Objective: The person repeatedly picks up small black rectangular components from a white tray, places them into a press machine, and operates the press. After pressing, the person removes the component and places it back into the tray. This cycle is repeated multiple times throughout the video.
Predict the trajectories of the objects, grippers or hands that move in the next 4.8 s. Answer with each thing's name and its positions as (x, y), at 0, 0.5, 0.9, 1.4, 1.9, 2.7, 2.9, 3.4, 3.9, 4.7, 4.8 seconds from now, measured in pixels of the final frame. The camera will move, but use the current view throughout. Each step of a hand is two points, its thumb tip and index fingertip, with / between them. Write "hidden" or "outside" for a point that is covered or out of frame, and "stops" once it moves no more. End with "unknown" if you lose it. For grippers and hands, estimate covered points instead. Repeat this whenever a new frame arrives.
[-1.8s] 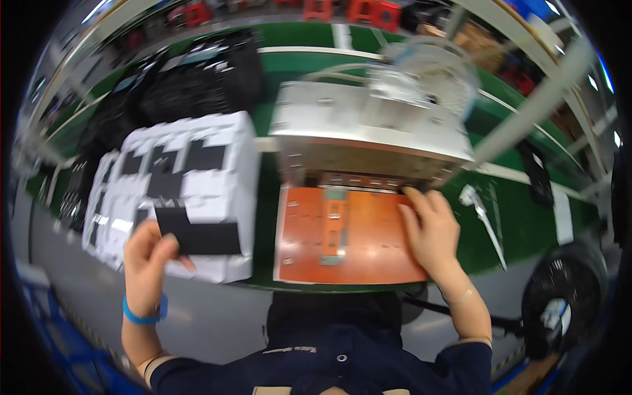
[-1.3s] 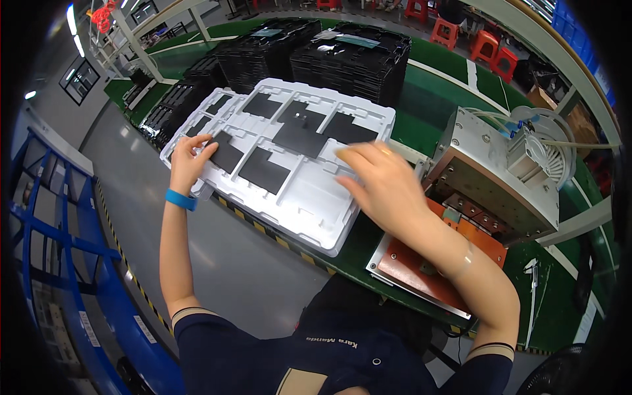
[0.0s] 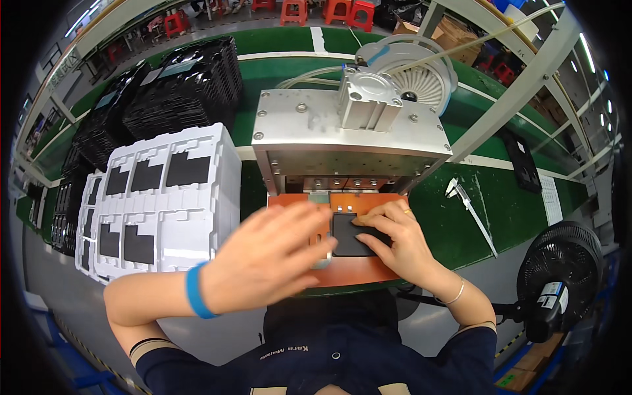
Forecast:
black L-shaped battery cell: (355, 236) (348, 240) (354, 238) (352, 224) (353, 226) (354, 229) (352, 228) (364, 228) (393, 230) (181, 253) (179, 251)
left hand: (300, 282)/(328, 242) (325, 306)/(351, 257) (329, 308)/(350, 257) (333, 294)/(344, 240) (330, 297)/(345, 244) (330, 297)/(345, 245) (330, 296)/(345, 245) (329, 294)/(350, 253) (330, 296)/(342, 272) (160, 240)/(145, 219) (135, 227)/(121, 212)
right hand: (365, 235)/(360, 221) (359, 234)/(347, 211) (363, 239)/(361, 212) (363, 248)/(365, 223) (363, 251)/(366, 227) (362, 251)/(367, 230) (362, 252)/(367, 230) (367, 246)/(369, 224) (401, 228)/(414, 217) (332, 270)/(331, 256) (315, 280)/(311, 265)

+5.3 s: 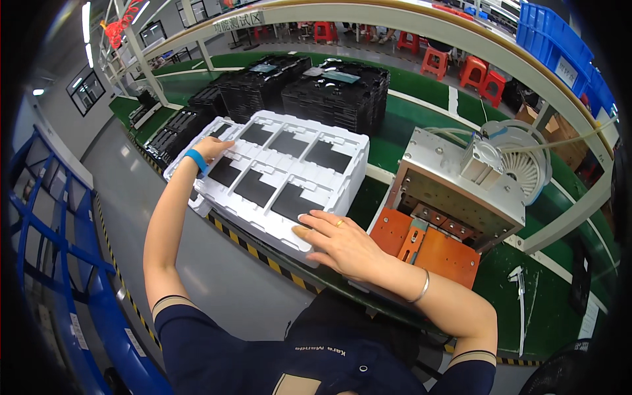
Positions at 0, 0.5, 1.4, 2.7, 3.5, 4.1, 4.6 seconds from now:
black L-shaped battery cell: (224, 172) (209, 155) (167, 163) hidden (179, 170) stops
black L-shaped battery cell: (294, 204) (292, 202) (185, 182) hidden (190, 188) hidden hidden
white plastic tray: (278, 173) (269, 164) (195, 156) (204, 151) stops
black L-shaped battery cell: hidden hidden (326, 158) (326, 158) (321, 147) (431, 272) (421, 273)
black L-shaped battery cell: hidden hidden (254, 137) (254, 137) (258, 131) (280, 163) (280, 163)
left hand: (234, 142)/(222, 150) (225, 114)/(229, 123) (160, 169)/(165, 171) (193, 144)/(182, 136) (278, 110)/(268, 117) (361, 184)/(346, 178) (380, 310)/(414, 279)
right hand: (309, 259)/(298, 230) (310, 259)/(305, 234) (320, 245)/(320, 235) (340, 198)/(342, 178) (328, 158)/(332, 145) (435, 273)/(442, 263) (429, 270)/(429, 252)

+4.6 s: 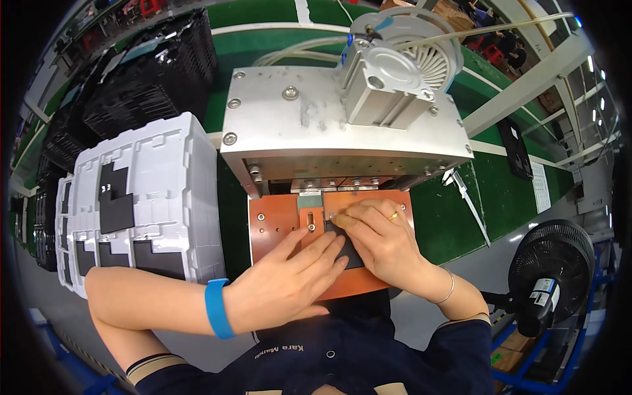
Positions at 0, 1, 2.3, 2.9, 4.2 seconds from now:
black L-shaped battery cell: (345, 244) (345, 226) (345, 226) (351, 235) (70, 169)
left hand: (323, 310)/(340, 259) (324, 310)/(343, 251) (328, 299)/(339, 250) (331, 241)/(312, 218) (60, 169)/(65, 181)
right hand: (353, 235)/(341, 217) (357, 251)/(359, 225) (356, 247)/(359, 228) (362, 244)/(377, 221) (367, 224)/(368, 215)

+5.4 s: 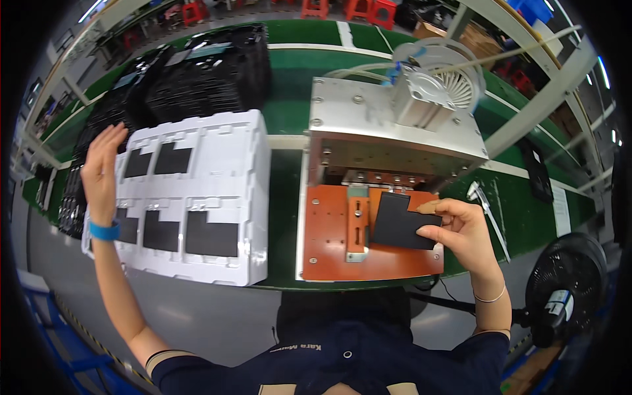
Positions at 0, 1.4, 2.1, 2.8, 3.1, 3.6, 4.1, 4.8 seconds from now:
black L-shaped battery cell: (401, 224) (390, 234) (384, 215) (384, 226) (386, 227) (387, 228) (387, 227) (402, 225)
left hand: (115, 145)/(127, 132) (347, 301)/(372, 254) (358, 286)/(373, 237) (356, 291)/(373, 243) unknown
right hand: (416, 230)/(414, 209) (395, 249)/(398, 218) (392, 242)/(397, 221) (392, 248)/(400, 229) (393, 247)/(401, 229) (392, 246)/(402, 229) (392, 247)/(403, 231) (410, 242)/(415, 217)

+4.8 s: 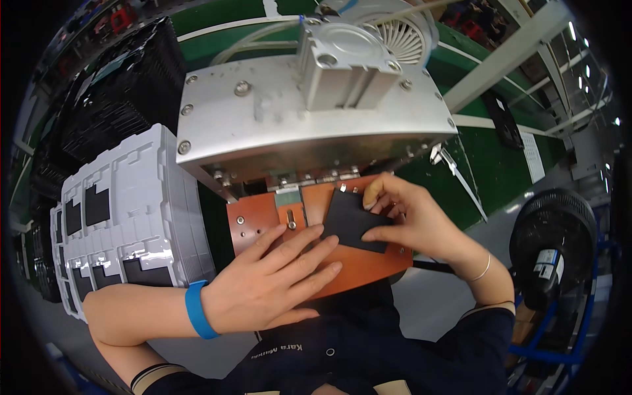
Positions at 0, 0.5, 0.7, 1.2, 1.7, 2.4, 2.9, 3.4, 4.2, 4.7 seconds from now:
black L-shaped battery cell: (354, 222) (373, 218) (374, 222) (339, 259) (320, 284) (356, 302) (346, 327) (313, 286) (354, 302) (354, 304)
digital caliper: (455, 173) (455, 173) (455, 173) (455, 173) (455, 173) (455, 173) (455, 173) (443, 157) (445, 263) (438, 284)
left hand: (313, 316)/(333, 270) (308, 316)/(325, 273) (305, 302)/(313, 275) (323, 264)/(322, 259) (303, 288)/(301, 284) (337, 307)/(331, 298) (349, 336)/(350, 323) (331, 294)/(322, 269) (371, 309)/(365, 288) (372, 312)/(364, 289)
right hand: (368, 237)/(369, 207) (391, 209)/(398, 192) (392, 215)/(400, 197) (361, 257)/(365, 234) (328, 228)/(320, 230) (361, 287)/(350, 275) (409, 300)/(416, 295) (445, 171)/(451, 163) (436, 267)/(451, 239) (431, 282)/(445, 259)

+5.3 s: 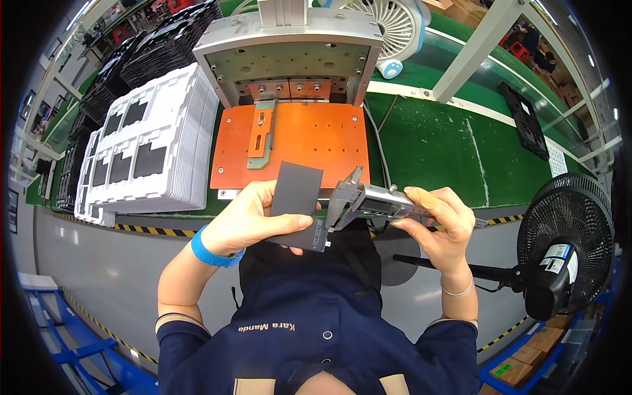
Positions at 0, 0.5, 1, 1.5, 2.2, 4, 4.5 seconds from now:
black L-shaped battery cell: (298, 208) (297, 205) (295, 205) (291, 202) (177, 101) (185, 102) (185, 102)
black L-shaped battery cell: (134, 114) (134, 114) (134, 114) (134, 114) (134, 114) (148, 109) (130, 98)
digital caliper: (387, 205) (388, 208) (380, 213) (391, 202) (461, 146) (391, 134) hidden
left hand: (312, 219)/(316, 204) (309, 215)/(315, 201) (309, 214)/(314, 199) (297, 207)/(305, 190) (162, 115)/(171, 94) unknown
right hand: (393, 222)/(405, 187) (393, 224)/(406, 192) (388, 230)/(400, 197) (399, 219)/(413, 187) (454, 141)/(465, 138) (150, 124)/(165, 99) (156, 99)/(146, 81)

